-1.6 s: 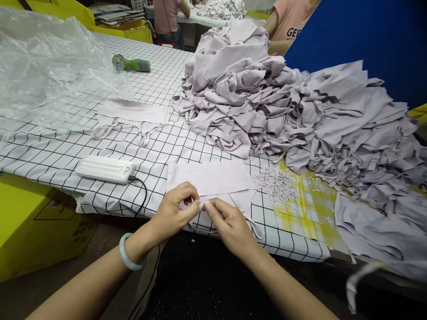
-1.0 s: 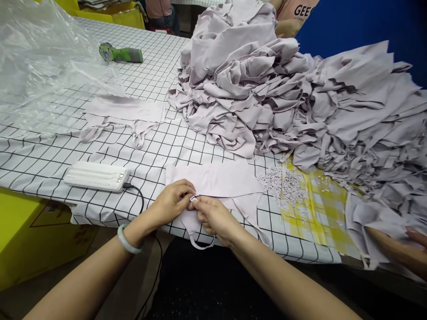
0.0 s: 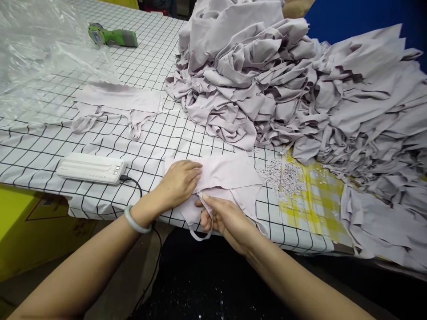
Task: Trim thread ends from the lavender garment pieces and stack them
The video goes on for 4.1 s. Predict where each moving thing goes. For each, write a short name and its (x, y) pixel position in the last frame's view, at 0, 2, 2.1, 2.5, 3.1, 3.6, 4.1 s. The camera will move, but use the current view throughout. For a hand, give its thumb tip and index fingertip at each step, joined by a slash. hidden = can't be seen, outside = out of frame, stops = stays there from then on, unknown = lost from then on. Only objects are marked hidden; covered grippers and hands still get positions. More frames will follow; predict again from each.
lavender strappy top: (215, 180) hidden hidden hidden (118, 101) stops
lavender strappy top: (386, 227) (386, 227) (386, 227) (386, 223) outside (214, 180) (211, 180)
right hand: (203, 198)/(198, 209) (206, 109)/(207, 95) (292, 136)/(294, 126) outside outside (262, 170)/(261, 156) (230, 242)/(233, 242)

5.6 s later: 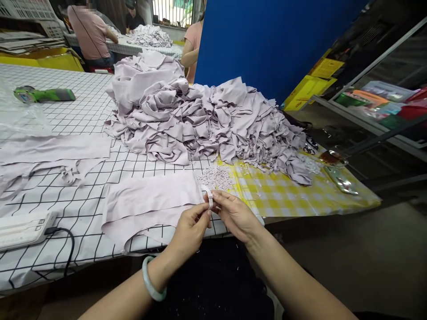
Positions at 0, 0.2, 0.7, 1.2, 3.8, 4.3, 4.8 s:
lavender strappy top: (153, 203) (152, 203) (148, 203) (152, 201) (168, 192) (157, 202) (155, 210)
left hand: (214, 210)/(217, 214) (213, 209)/(215, 219) (199, 197)/(201, 191) (195, 217)/(195, 226) (160, 184)/(165, 174) (100, 231)/(101, 236) (122, 296)/(133, 304)
right hand: (213, 192)/(208, 197) (209, 194)/(205, 198) (205, 197)/(205, 197) (197, 219)/(196, 222) (221, 237)/(214, 229) (146, 218)/(132, 216) (133, 247)/(117, 243)

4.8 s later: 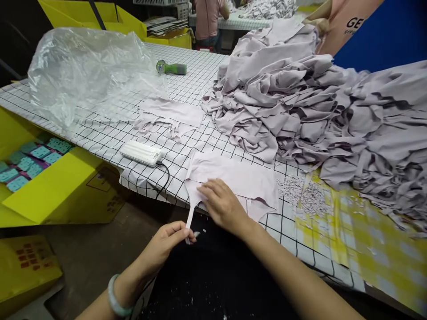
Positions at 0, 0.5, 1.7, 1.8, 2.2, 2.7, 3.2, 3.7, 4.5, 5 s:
lavender strappy top: (232, 182) (229, 180) (225, 173) (227, 172) (228, 173) (230, 174) (230, 174) (230, 174) (231, 175) (229, 180)
left hand: (193, 226)/(195, 237) (195, 207)/(200, 202) (200, 191)/(199, 197) (199, 181)/(202, 180) (206, 187)/(210, 188) (210, 175)/(214, 179) (210, 175)/(215, 180) (211, 174)/(215, 179) (207, 176)/(215, 178) (199, 155)/(194, 155)
right hand: (204, 200)/(195, 190) (198, 207)/(189, 206) (235, 147)/(230, 151) (219, 163)/(212, 169) (211, 195)/(208, 211) (209, 182)/(209, 189) (210, 179)/(211, 186) (212, 179)/(212, 183) (206, 221)/(199, 233) (268, 173)/(274, 178)

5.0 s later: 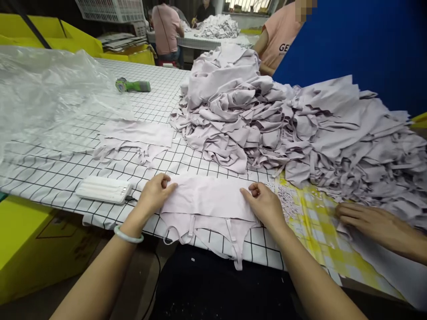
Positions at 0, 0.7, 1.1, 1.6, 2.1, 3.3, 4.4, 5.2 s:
lavender strappy top: (209, 203) (215, 213) (125, 106) (133, 143) (145, 145) (134, 139) (137, 142) (130, 133)
lavender strappy top: hidden (182, 189) (182, 189) (182, 189) (182, 189) (182, 189) (182, 189) (214, 204)
left hand: (174, 183)/(169, 182) (177, 208)/(178, 211) outside (96, 125)/(93, 127) (120, 130)/(113, 127) (106, 129)/(108, 125) (86, 151)/(83, 149) (186, 185)/(189, 183)
right hand: (244, 188)/(250, 191) (261, 209)/(280, 187) (179, 9)/outside (155, 122)/(160, 122) (171, 132)/(168, 128) (150, 125)/(143, 120) (114, 139)/(113, 135) (247, 191)/(245, 191)

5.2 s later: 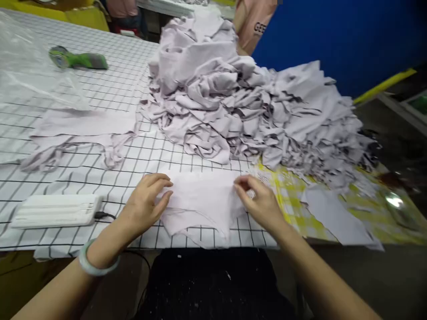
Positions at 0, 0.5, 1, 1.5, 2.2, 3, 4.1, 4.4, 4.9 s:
lavender strappy top: (202, 200) (188, 190) (190, 189) (197, 196) (197, 193) (191, 198) (194, 197) (187, 193) (185, 193)
left hand: (171, 191)/(175, 187) (224, 232)/(228, 237) (225, 241)/(234, 237) (169, 200)/(169, 194) (180, 207)/(169, 182) (163, 204)/(164, 197) (157, 186)/(156, 180) (231, 229)/(238, 228) (244, 234)/(251, 234)
right hand: (236, 188)/(234, 187) (225, 258)/(220, 256) (233, 257)/(231, 260) (253, 266)/(252, 267) (234, 198)/(235, 201) (235, 221)/(235, 213) (248, 188)/(247, 183) (244, 254)/(244, 257) (296, 283)/(278, 261)

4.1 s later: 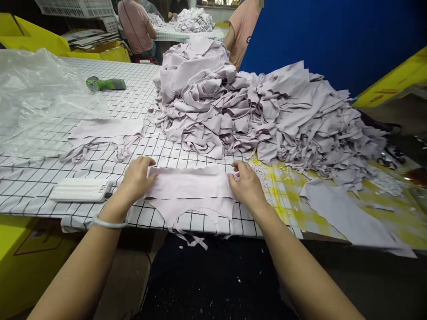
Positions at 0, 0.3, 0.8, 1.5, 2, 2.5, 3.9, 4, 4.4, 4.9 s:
lavender strappy top: (191, 189) (187, 187) (186, 187) (184, 188) (184, 190) (186, 187) (185, 182) (185, 182) (185, 187) (192, 186)
left hand: (154, 173)/(153, 168) (214, 209)/(221, 208) (231, 219)/(238, 218) (240, 215)/(241, 221) (287, 194)/(281, 202) (257, 210)/(261, 214) (194, 185)/(200, 191) (194, 184)/(199, 191) (207, 192)/(213, 179) (155, 187)/(160, 181)
right hand: (234, 175)/(233, 171) (231, 238)/(233, 243) (272, 258)/(260, 242) (272, 165)/(267, 167) (270, 177)/(245, 172) (253, 200)/(247, 199) (196, 189)/(196, 195) (198, 188)/(197, 194) (226, 228)/(223, 229) (228, 180)/(232, 185)

